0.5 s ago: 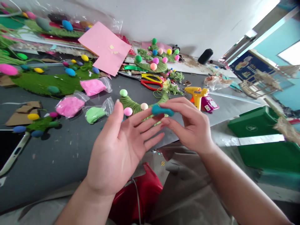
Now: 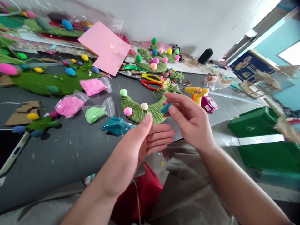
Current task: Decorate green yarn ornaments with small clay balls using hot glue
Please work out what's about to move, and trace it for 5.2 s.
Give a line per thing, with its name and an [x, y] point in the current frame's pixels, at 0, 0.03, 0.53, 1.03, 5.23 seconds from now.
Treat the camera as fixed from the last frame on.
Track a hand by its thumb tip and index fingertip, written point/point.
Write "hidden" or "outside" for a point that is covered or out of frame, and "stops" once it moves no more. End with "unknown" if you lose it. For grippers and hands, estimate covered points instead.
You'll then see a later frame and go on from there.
left hand: [147, 112]/[173, 128] [148, 113]/[173, 128] [182, 148]/[186, 160] [179, 142]/[185, 156] unknown
right hand: [169, 107]/[165, 99] [171, 105]/[165, 98] [166, 111]/[162, 103] [165, 111]/[162, 104] [98, 177]/[87, 114]

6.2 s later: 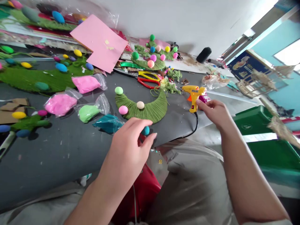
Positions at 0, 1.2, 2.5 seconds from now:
yellow hot glue gun: [195, 94] [189, 117] [191, 117]
left hand: [154, 133]/[153, 127] [145, 135]/[149, 122] [154, 133]/[153, 124]
right hand: [196, 101]/[203, 110] [179, 125]/[182, 130] [179, 124]/[174, 124]

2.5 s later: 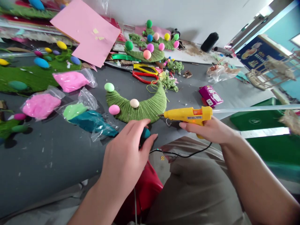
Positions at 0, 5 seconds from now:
yellow hot glue gun: [193, 117] [203, 91]
left hand: [151, 135]/[149, 124] outside/[63, 78]
right hand: [179, 124]/[174, 123] [36, 187]/[9, 116]

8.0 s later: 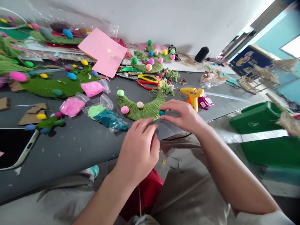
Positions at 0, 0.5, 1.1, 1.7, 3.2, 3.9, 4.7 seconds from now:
bag of teal clay: [112, 120] [112, 120] [112, 120] [121, 127] [118, 141] [116, 136] [115, 135]
left hand: [154, 134]/[158, 126] [156, 135]/[160, 130] [157, 138]/[164, 135] [106, 134]/[119, 111] [119, 142]/[121, 128] [118, 136]/[118, 127] [114, 139]/[119, 124]
right hand: [161, 117]/[159, 111] [161, 118]/[158, 107] [161, 115]/[158, 106] [121, 136]/[134, 132] [125, 140]/[127, 139] [131, 141]/[132, 128] [136, 120]/[138, 124]

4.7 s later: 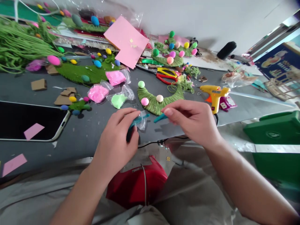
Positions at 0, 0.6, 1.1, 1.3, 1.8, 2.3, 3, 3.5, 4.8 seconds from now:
teal clay piece: [160, 117] [166, 121] [164, 112] [167, 118] [172, 119] [189, 116] [181, 123] [180, 116] [178, 118]
bag of teal clay: [136, 124] [133, 121] [131, 119] stops
bag of light green clay: [120, 99] [120, 99] [121, 99] [121, 100] [118, 98] [153, 115] [151, 118] [147, 111] [145, 110]
left hand: [136, 127]/[141, 113] [150, 117]/[157, 100] [122, 105]/[119, 90] [123, 104]/[121, 93] [120, 101]/[121, 95] [156, 124]/[157, 113] [149, 123]/[157, 115] [152, 116]/[151, 105] [148, 114]/[147, 103]
right hand: [163, 111]/[162, 116] [151, 127]/[174, 134] [165, 116]/[157, 102] [165, 117]/[159, 121] [160, 119]/[156, 120] [172, 112]/[169, 110] [162, 121]/[164, 115] [166, 121]/[166, 108] [165, 118]/[167, 127]

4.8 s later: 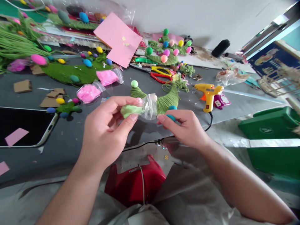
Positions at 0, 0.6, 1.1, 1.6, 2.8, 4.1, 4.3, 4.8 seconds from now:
teal clay piece: [171, 117] [170, 121] [166, 124] hidden [160, 118] [157, 109] [163, 120] [154, 111]
bag of light green clay: [137, 110] [135, 109] [133, 109] [132, 109] [130, 125] [119, 119] stops
left hand: [139, 115]/[138, 104] [138, 114]/[136, 103] [136, 115]/[133, 102] [135, 116]/[133, 103] [143, 125]/[146, 119] [155, 122]/[160, 101] [153, 127]/[171, 113] [149, 126]/[162, 104]
right hand: [157, 118]/[161, 127] [157, 123]/[156, 132] [154, 129]/[150, 116] [158, 122]/[152, 117] [150, 127]/[150, 112] [161, 134]/[147, 122] [163, 136]/[148, 131] [163, 137]/[145, 122]

